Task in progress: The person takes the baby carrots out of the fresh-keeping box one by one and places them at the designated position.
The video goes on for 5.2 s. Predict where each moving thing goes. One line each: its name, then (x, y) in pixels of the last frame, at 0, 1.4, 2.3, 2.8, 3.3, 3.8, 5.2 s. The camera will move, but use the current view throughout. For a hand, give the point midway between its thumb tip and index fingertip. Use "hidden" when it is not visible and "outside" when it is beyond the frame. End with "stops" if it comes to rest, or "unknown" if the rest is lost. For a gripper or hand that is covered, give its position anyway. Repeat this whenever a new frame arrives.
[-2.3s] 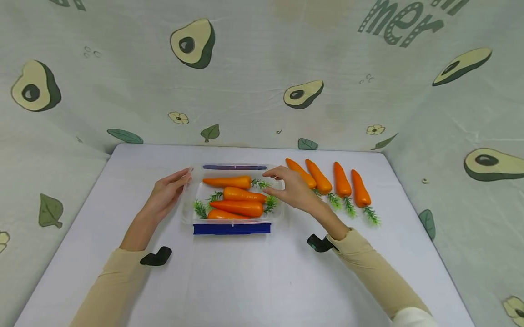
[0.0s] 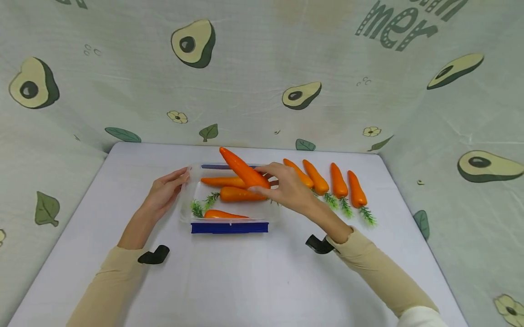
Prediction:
orange toy carrot with green leaves: (246, 172) (303, 195) (296, 214) (299, 218) stops
right hand: (253, 183) (307, 206) (301, 222) (301, 207) (283, 192) (258, 190) (225, 218)

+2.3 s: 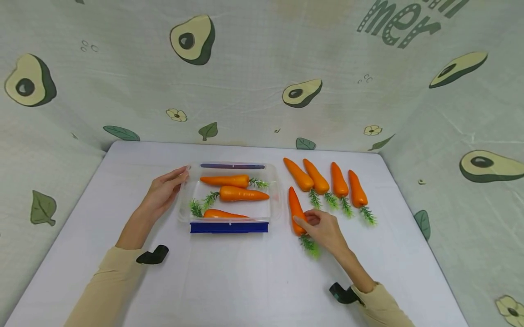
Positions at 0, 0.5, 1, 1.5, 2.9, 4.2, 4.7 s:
orange toy carrot with green leaves: (223, 214) (223, 214) (223, 214) (223, 214) (221, 215) (239, 203) (254, 191)
right hand: (301, 221) (301, 207) (283, 192) (258, 189) (224, 218) (235, 204) (252, 189)

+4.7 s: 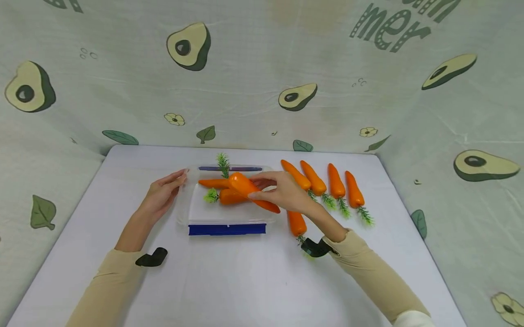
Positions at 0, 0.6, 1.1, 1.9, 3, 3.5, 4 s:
orange toy carrot with green leaves: (251, 192) (288, 192) (309, 201) (315, 218) stops
right hand: (250, 190) (288, 187) (311, 195) (318, 216) (312, 201) (295, 187) (266, 183)

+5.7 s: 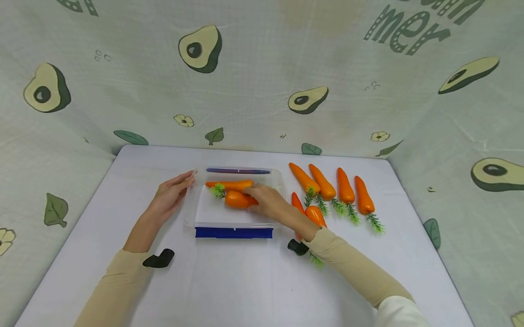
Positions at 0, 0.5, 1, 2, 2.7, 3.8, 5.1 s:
orange toy carrot with green leaves: (246, 201) (247, 192) (260, 182) (317, 193) (338, 216) (338, 232) (337, 224)
right hand: (244, 202) (246, 195) (259, 181) (317, 190) (341, 213) (342, 227) (304, 179)

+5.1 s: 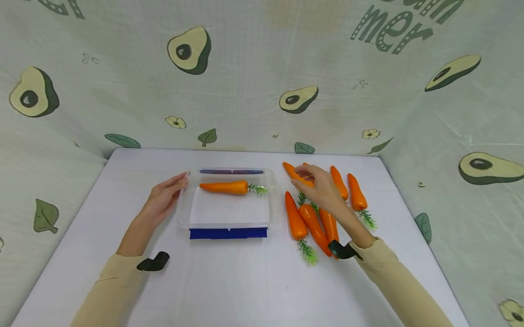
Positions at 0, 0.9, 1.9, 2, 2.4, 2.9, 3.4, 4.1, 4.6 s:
orange toy carrot with green leaves: (227, 188) (227, 188) (226, 188) (226, 188) (227, 190) (230, 184) (237, 171) (276, 162) (306, 170)
right hand: (296, 178) (249, 181) (236, 190) (236, 191) (236, 191) (241, 189) (249, 178) (286, 172) (315, 183)

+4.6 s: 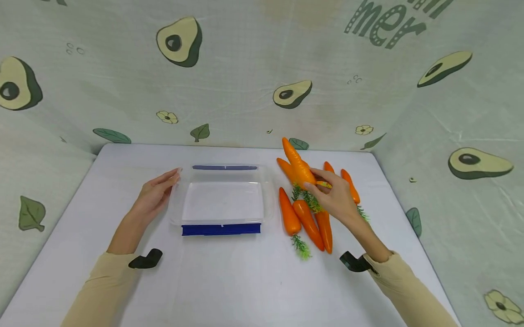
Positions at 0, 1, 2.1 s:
orange toy carrot with green leaves: (300, 165) (343, 200) (342, 216)
right hand: (309, 179) (352, 215) (350, 225)

